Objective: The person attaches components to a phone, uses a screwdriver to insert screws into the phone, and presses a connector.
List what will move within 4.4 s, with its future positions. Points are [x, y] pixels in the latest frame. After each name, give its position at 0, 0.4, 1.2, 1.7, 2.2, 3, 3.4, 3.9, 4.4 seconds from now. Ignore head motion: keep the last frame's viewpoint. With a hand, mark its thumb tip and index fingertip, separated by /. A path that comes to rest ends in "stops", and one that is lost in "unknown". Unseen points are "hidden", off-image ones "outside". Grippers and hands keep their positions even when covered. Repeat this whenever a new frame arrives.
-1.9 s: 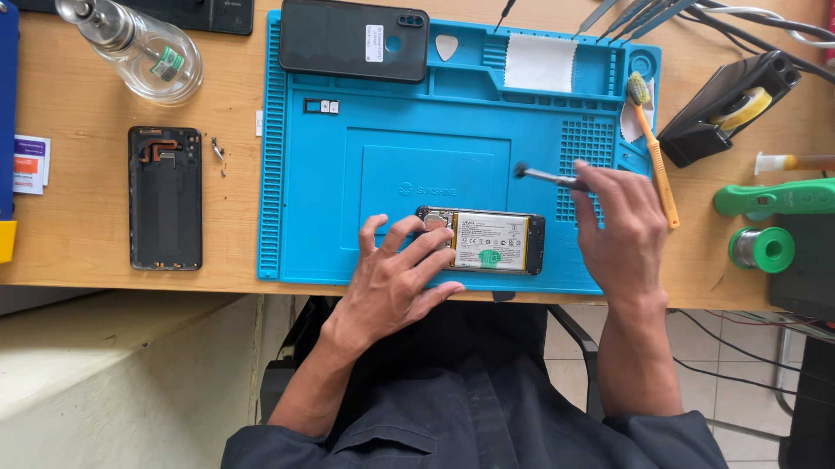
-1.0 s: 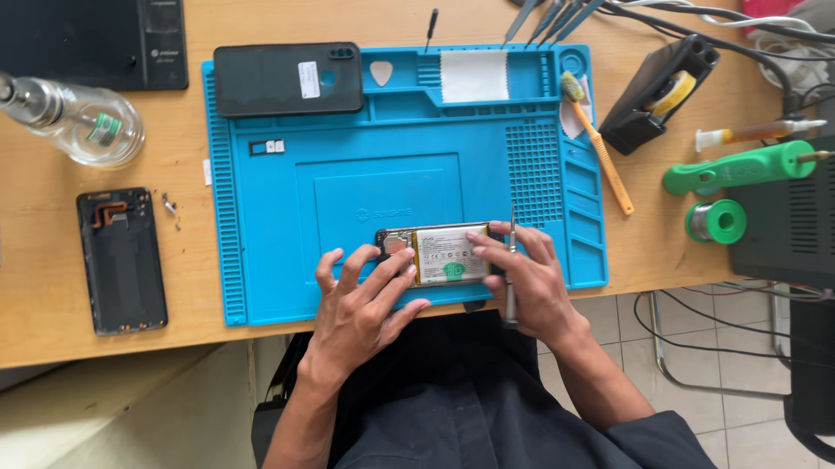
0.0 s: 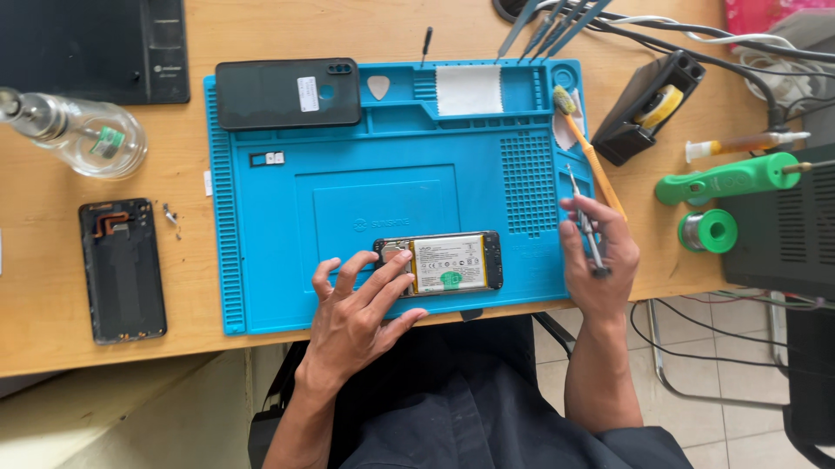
silver precision screwdriver with black cap: [587, 228] [516, 260] [481, 266] [470, 273] [482, 261] [475, 265] [474, 267] [464, 272] [422, 278]
left hand: [421, 308]/[411, 280] [417, 299]/[403, 265] [395, 284]/[395, 278] [397, 288]/[393, 282] [397, 289]/[394, 284] [412, 306]/[410, 299] stops
right hand: [562, 218]/[574, 196] [499, 262]/[496, 245] [464, 274]/[527, 236] [451, 282]/[508, 250] [461, 266]/[517, 242] [456, 270]/[508, 248] [453, 273]/[505, 251] [439, 278]/[489, 258] [410, 282]/[417, 268]

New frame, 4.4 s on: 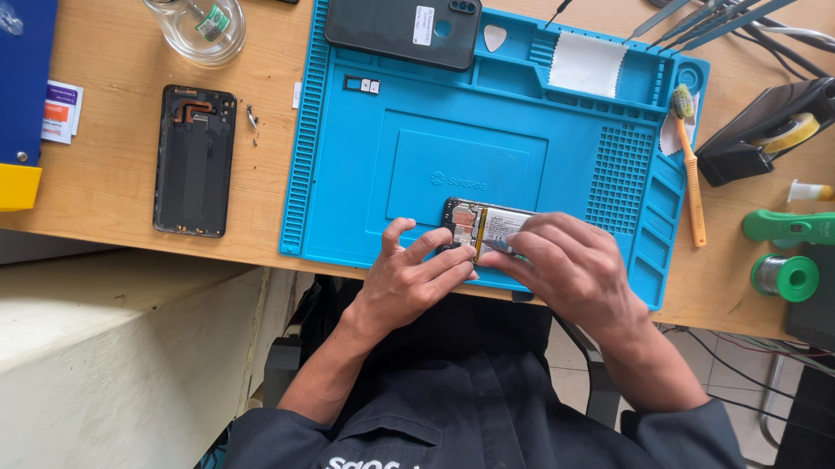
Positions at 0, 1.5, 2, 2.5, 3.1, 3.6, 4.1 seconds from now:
silver precision screwdriver with black cap: [506, 248] [504, 240] [551, 249] [537, 250] [555, 212] stops
left hand: [471, 271]/[474, 265] [478, 265]/[472, 261] [467, 250]/[458, 248] [466, 251]/[457, 247] [478, 256]/[470, 249] stops
right hand: [490, 249]/[507, 236] [488, 258]/[502, 213] [524, 257]/[591, 229] [506, 259]/[568, 233] [537, 215]/[602, 198] [532, 213]/[594, 194] [532, 216]/[593, 202]

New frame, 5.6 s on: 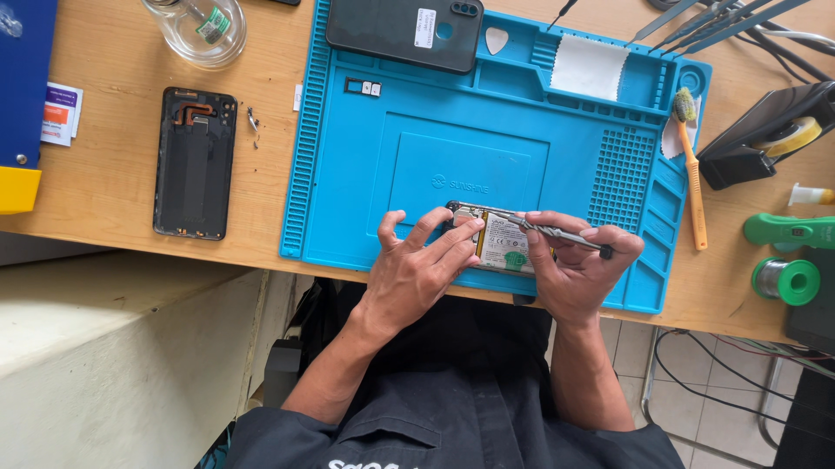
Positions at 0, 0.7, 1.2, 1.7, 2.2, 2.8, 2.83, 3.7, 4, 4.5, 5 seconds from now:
silver precision screwdriver with black cap: [548, 231] [544, 231] [548, 229] [541, 227] [502, 211] [516, 196] [509, 200] [510, 202] [511, 205] [516, 208] [519, 206]
left hand: [477, 258]/[468, 249] [477, 257]/[468, 250] [477, 258]/[468, 249] [477, 257]/[469, 250] [477, 255]/[469, 251] [477, 253]/[468, 249] [477, 253]/[470, 246] [485, 260]/[476, 237] [462, 268]/[450, 267] [453, 260]/[437, 261] [447, 284]/[431, 276]
right hand: [527, 234]/[584, 239] [520, 234]/[576, 236] [527, 230]/[583, 232] [516, 233]/[568, 226] [485, 223]/[493, 197] [494, 201]/[507, 166] [494, 204]/[503, 172] [473, 217]/[509, 175] [493, 213]/[499, 184] [490, 211]/[495, 172] [500, 213]/[511, 177]

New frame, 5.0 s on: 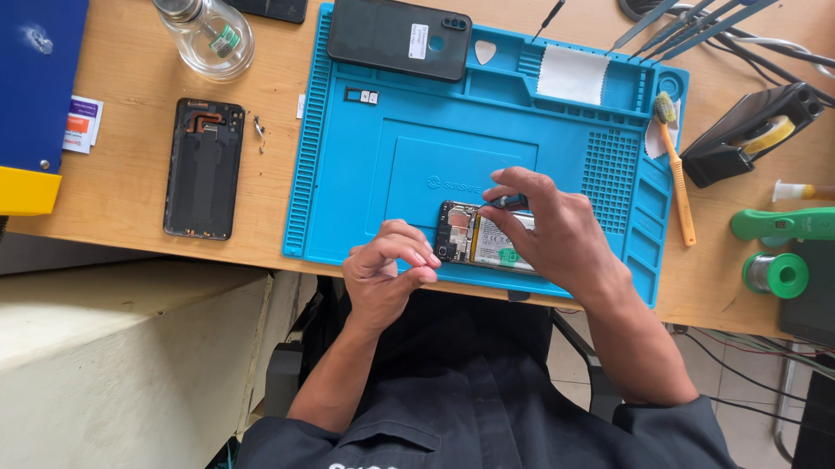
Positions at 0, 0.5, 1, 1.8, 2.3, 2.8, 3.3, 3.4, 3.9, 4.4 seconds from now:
silver precision screwdriver with black cap: [506, 202] [486, 207] [590, 245] [560, 304] [564, 298] [565, 281] [517, 272] stops
left hand: [439, 274]/[425, 268] [449, 277]/[432, 270] [454, 293]/[438, 278] [476, 314]/[461, 300] [484, 306]/[471, 298] [477, 301]/[457, 255] [465, 297]/[465, 265] stops
right hand: [490, 210]/[497, 174] [477, 212]/[464, 182] [554, 249]/[652, 209] [552, 312]/[628, 299] [550, 298]/[631, 288] [527, 279]/[608, 270] [486, 268]/[523, 251] [487, 267]/[523, 250] [484, 268]/[522, 251] [493, 268]/[532, 249]

